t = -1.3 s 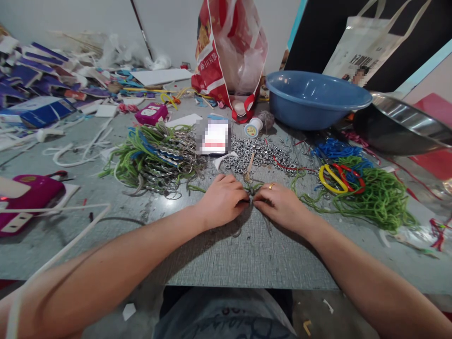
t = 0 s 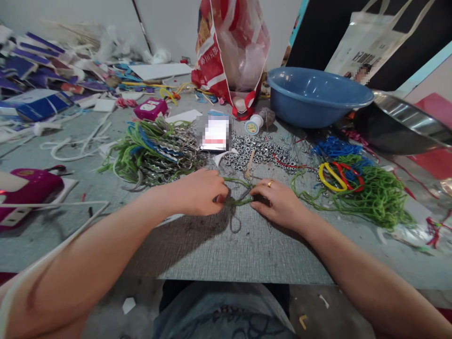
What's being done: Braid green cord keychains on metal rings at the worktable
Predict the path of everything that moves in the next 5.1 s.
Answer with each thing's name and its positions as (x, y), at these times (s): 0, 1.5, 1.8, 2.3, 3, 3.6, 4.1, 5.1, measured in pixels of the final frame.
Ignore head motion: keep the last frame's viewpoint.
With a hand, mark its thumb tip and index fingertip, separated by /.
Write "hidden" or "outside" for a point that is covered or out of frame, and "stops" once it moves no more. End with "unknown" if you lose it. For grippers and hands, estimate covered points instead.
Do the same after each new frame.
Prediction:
green and grey cord keychain: (240, 195) (244, 188) (251, 187) stops
left hand: (218, 203)/(216, 206) (236, 171)/(237, 175) (246, 198)/(260, 178) (248, 192)/(246, 198) (244, 199)/(243, 203) (245, 200)/(245, 202) (244, 201)/(242, 204) (243, 200)/(247, 201)
right hand: (251, 202)/(249, 196) (250, 196)/(249, 200) (251, 192)/(251, 200) (254, 193)/(256, 205) (252, 204)/(252, 198) (253, 199)/(253, 201) (254, 200)/(256, 206) (256, 197)/(255, 200)

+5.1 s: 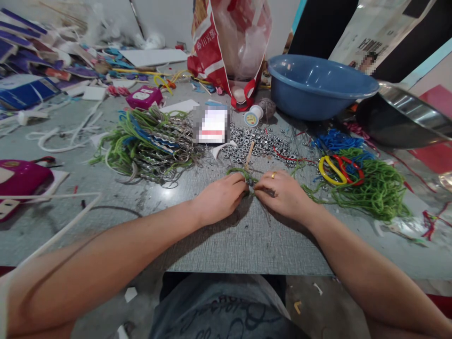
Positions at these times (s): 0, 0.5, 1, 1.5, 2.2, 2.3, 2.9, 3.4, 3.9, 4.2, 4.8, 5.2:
left hand: (242, 193)/(246, 194) (243, 193)/(243, 196) (243, 194)/(245, 195) (246, 196)/(246, 195) (240, 190)/(244, 192) (241, 191)/(242, 194) (238, 179)/(239, 182) (245, 185)/(245, 188) (246, 188)/(246, 194) (245, 190)/(247, 196) (241, 195)/(239, 199) (242, 195)/(240, 199)
right hand: (254, 190)/(253, 193) (251, 197)/(253, 199) (254, 196)/(255, 201) (256, 196)/(257, 201) (251, 194)/(249, 194) (249, 196)/(248, 194) (247, 198)/(247, 194) (250, 184)/(249, 189) (253, 189)/(254, 195) (253, 192)/(255, 197) (250, 200)/(250, 197) (250, 199)/(249, 197)

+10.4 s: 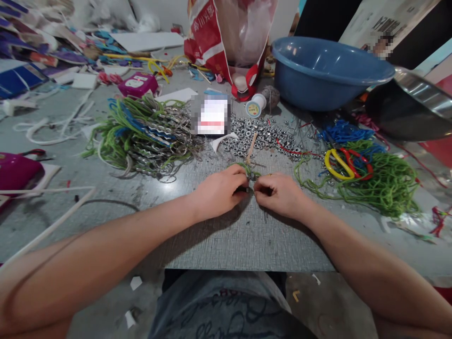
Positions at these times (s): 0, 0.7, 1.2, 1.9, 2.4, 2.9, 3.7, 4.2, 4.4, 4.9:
left hand: (243, 193)/(245, 192) (243, 193)/(245, 192) (233, 191)/(231, 190) (223, 190)/(222, 194) (236, 183)/(244, 179) (250, 191)/(249, 191) (249, 192)/(249, 188) (243, 184)/(248, 179) (237, 177)/(243, 175) (224, 187)/(225, 189)
right hand: (258, 195)/(261, 200) (260, 190)/(260, 194) (263, 192)/(264, 197) (279, 189)/(279, 194) (272, 193)/(273, 197) (271, 188)/(271, 192) (289, 169)/(288, 173) (279, 170)/(272, 170) (257, 194)/(249, 190) (240, 228)/(235, 216)

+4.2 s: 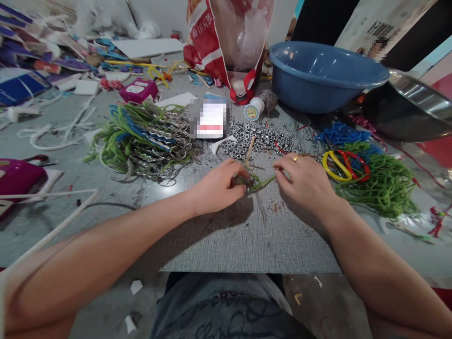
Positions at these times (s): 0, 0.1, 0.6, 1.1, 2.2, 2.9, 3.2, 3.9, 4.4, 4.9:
left hand: (242, 186)/(247, 181) (236, 180)/(242, 178) (224, 189)/(224, 192) (225, 181)/(227, 183) (246, 195)/(247, 193) (245, 188)/(245, 186) (244, 187)/(245, 187) (245, 193)/(253, 189) (239, 196)/(249, 197) (242, 197)/(257, 193)
right hand: (277, 173)/(271, 172) (256, 196)/(248, 192) (239, 230)/(235, 218) (253, 236)/(246, 235) (253, 184)/(251, 187) (253, 187)/(252, 192) (253, 187)/(252, 192) (248, 210)/(253, 179) (262, 179)/(258, 175) (264, 176)/(258, 176)

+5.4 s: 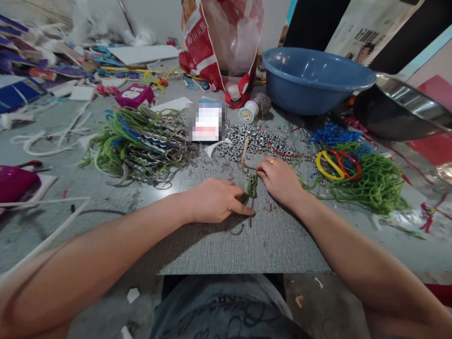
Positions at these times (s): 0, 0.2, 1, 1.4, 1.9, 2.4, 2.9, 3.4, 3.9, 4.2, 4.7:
left hand: (234, 208)/(253, 215) (234, 207)/(252, 210) (227, 199)/(235, 200) (236, 198)/(241, 199) (230, 197)/(246, 193) (236, 197)/(246, 191) (233, 197)/(243, 195) (233, 199)/(252, 199) (231, 204)/(254, 208) (230, 203)/(255, 205) (233, 196)/(242, 194)
right hand: (258, 171)/(256, 174) (259, 171)/(257, 175) (253, 192)/(251, 194) (248, 205)/(256, 204) (266, 212)/(268, 219) (249, 214)/(241, 214) (249, 200)/(245, 204) (253, 181)/(250, 183) (267, 171)/(265, 174) (271, 171)/(270, 175) (249, 221)/(255, 215)

